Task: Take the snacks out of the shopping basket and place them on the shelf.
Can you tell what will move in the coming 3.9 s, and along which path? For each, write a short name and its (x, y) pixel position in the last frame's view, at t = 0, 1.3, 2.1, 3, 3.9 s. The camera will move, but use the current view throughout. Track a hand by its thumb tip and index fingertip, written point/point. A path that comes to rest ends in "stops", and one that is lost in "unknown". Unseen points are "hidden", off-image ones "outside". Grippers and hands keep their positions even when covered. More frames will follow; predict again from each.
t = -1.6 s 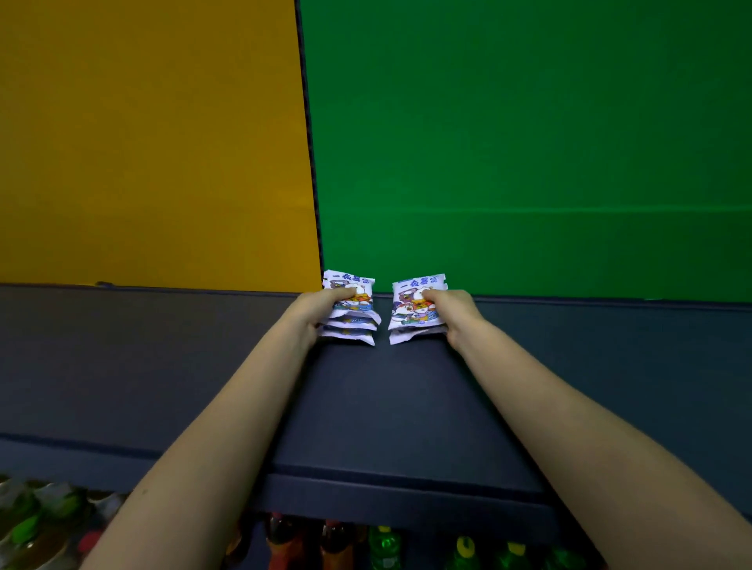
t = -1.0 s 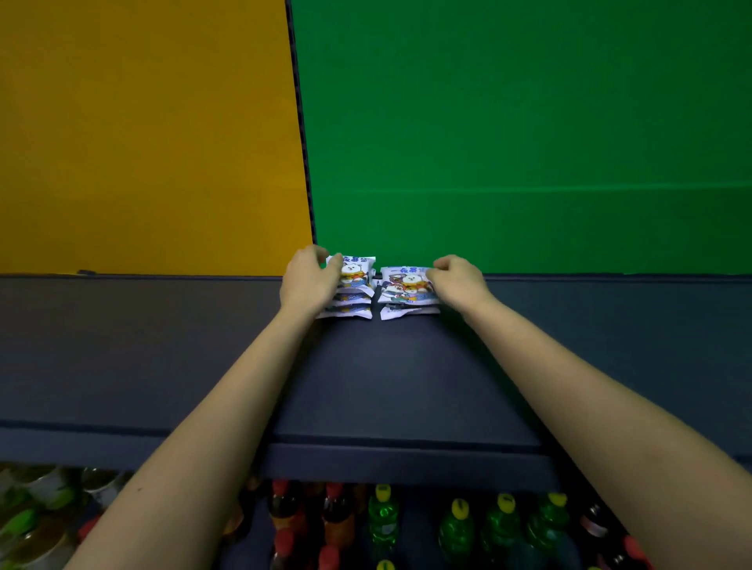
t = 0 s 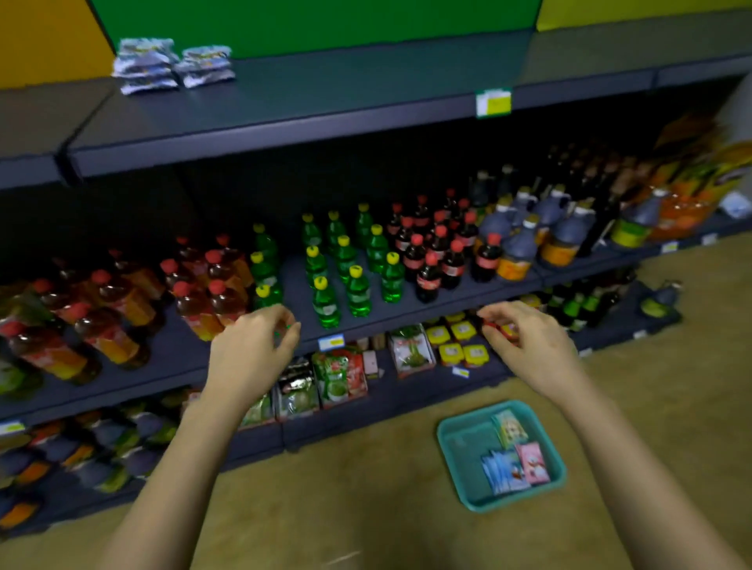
stack of blue snack packets: (497, 472) (497, 472) (497, 472) (487, 458) (490, 291)
stack of blue snack packets: (512, 470) (512, 470) (509, 466) (532, 450) (636, 227)
left hand: (298, 317)/(294, 318) (480, 453)/(481, 450) (485, 475)/(483, 471) (491, 455)/(481, 451) (519, 274)/(484, 270)
right hand: (484, 330)/(476, 316) (527, 453)/(517, 441) (507, 467)/(498, 448) (525, 433)/(522, 435) (634, 203)/(610, 207)

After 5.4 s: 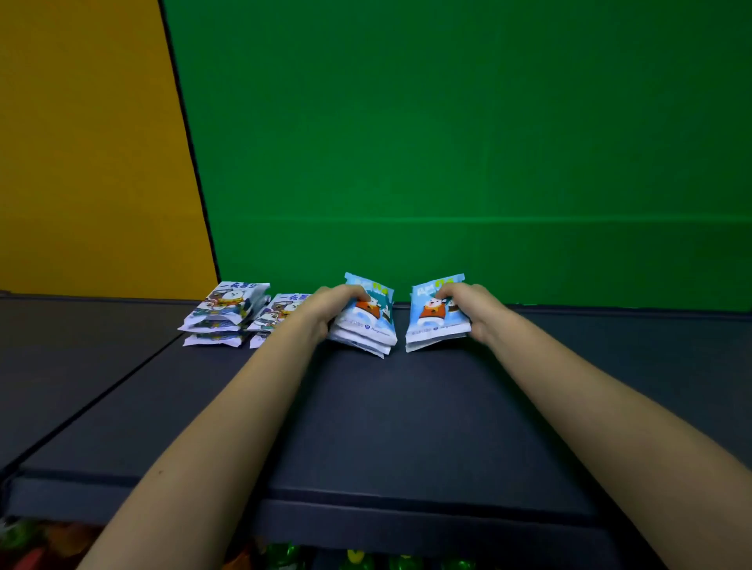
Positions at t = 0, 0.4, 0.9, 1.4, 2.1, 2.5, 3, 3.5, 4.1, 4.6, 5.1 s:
left hand: (369, 299)/(368, 309) (355, 300)/(340, 291) (327, 444)/(318, 428) outside unknown
right hand: (438, 300)/(442, 301) (441, 303)/(463, 304) (685, 490)/(653, 455) unknown

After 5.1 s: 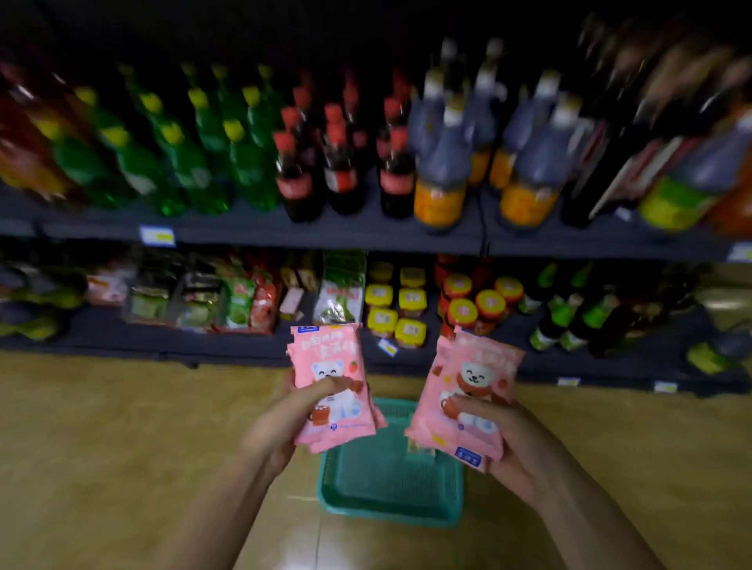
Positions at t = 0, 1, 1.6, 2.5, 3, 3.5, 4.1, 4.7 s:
stack of pink snack packets: (334, 387) hidden outside outside outside stops
stack of pink snack packets: (466, 397) outside outside outside outside stops

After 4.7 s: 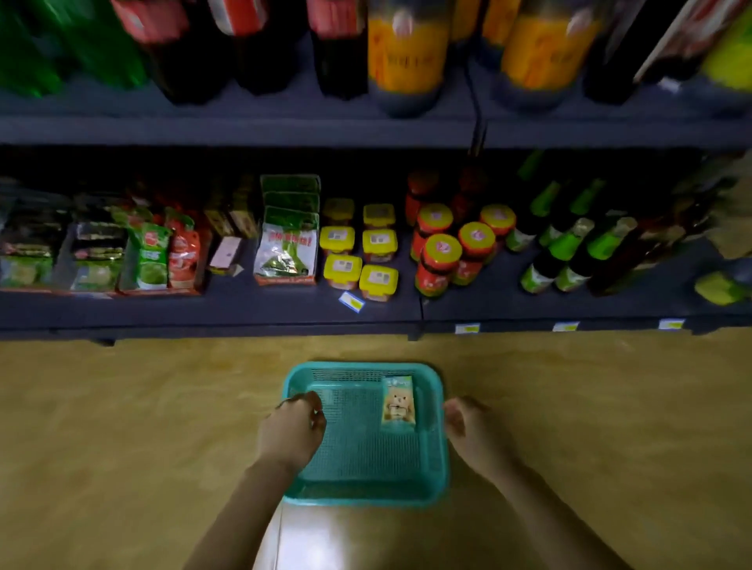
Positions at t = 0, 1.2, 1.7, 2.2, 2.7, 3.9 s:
stack of teal bear snack packets: (398, 404) (398, 404) (407, 414) (350, 388) hidden hidden
stack of teal bear snack packets: (398, 401) (418, 396) (452, 413) (414, 377) hidden hidden
left hand: (319, 407)/(322, 404) (387, 401)/(379, 403) (421, 419)/(405, 409) (356, 385)/(342, 373) unknown
right hand: (441, 421)/(438, 409) (401, 403)/(407, 395) (440, 417)/(437, 412) (406, 389)/(402, 390) unknown

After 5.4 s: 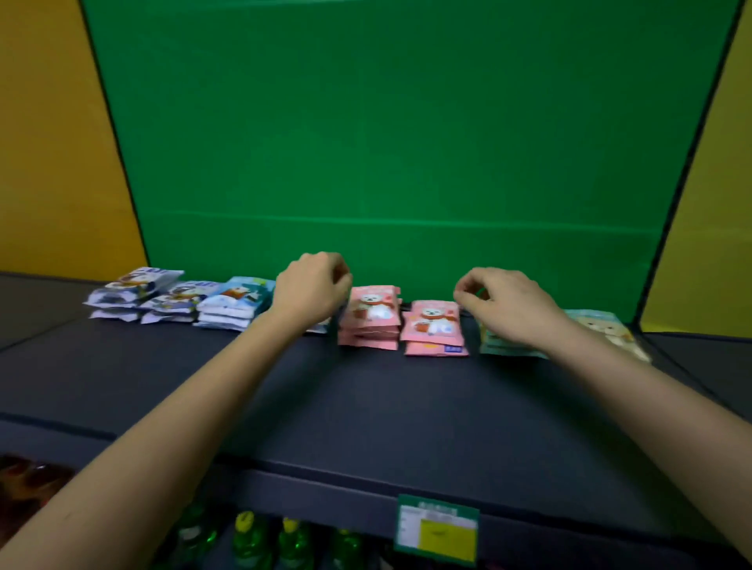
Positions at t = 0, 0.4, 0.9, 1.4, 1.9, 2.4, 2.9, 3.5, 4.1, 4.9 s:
white snack packet: hidden hidden hidden (174, 284) (126, 339) (73, 350) stops
white snack packet: hidden hidden hidden (206, 296) (155, 344) (121, 355) stops
left hand: (345, 271)/(345, 271) (89, 303)/(94, 310) (139, 278)/(115, 285) (170, 276)/(142, 289) (93, 321)/(92, 298) outside/(68, 324) (115, 282)/(130, 259) (142, 290)/(149, 272) (202, 268)/(202, 270) (267, 299)/(241, 301)
right hand: (454, 290)/(453, 290) (227, 308)/(234, 306) (170, 275)/(190, 274) (161, 288)/(212, 275) (102, 327)/(153, 301) (47, 370)/(114, 323) (136, 297)/(166, 280) (165, 309)/(192, 319) (288, 296)/(322, 297) (279, 293)/(328, 282)

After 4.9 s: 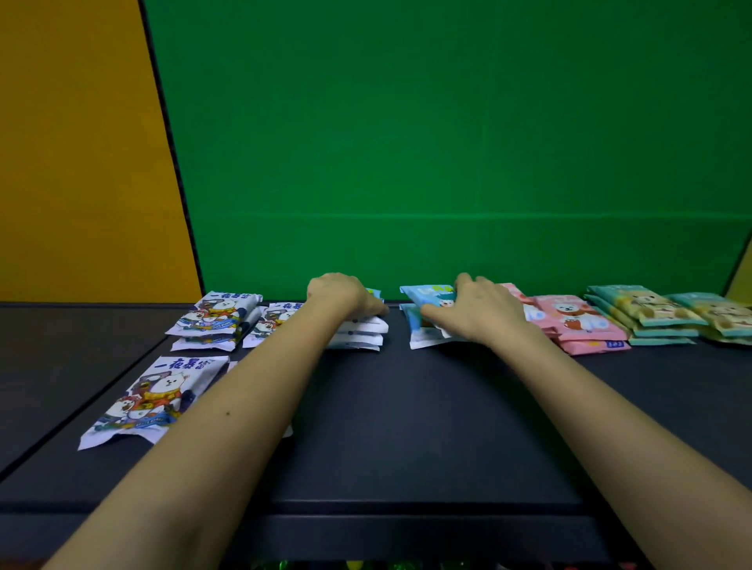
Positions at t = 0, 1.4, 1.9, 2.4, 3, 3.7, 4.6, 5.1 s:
blue snack packet: (364, 310) (350, 402) stops
blue snack packet: (436, 303) (459, 399) stops
pink snack packet: hidden hidden hidden hidden (520, 308) (513, 308) (552, 401) (524, 402)
pink snack packet: hidden hidden hidden hidden (570, 315) (563, 318) (641, 405) (631, 403)
left hand: (388, 310)/(356, 315) (371, 337)/(365, 309) (389, 336)/(362, 297) (383, 295)/(365, 294) (529, 288)/(484, 295) (541, 296)/(515, 298) (630, 442)/(592, 365) (541, 313)/(494, 302)
right hand: (421, 302)/(459, 285) (436, 352)/(426, 330) (418, 341)/(422, 310) (443, 300)/(436, 289) (569, 314)/(584, 306) (549, 310)/(576, 287) (681, 427)/(626, 358) (610, 329)/(587, 303)

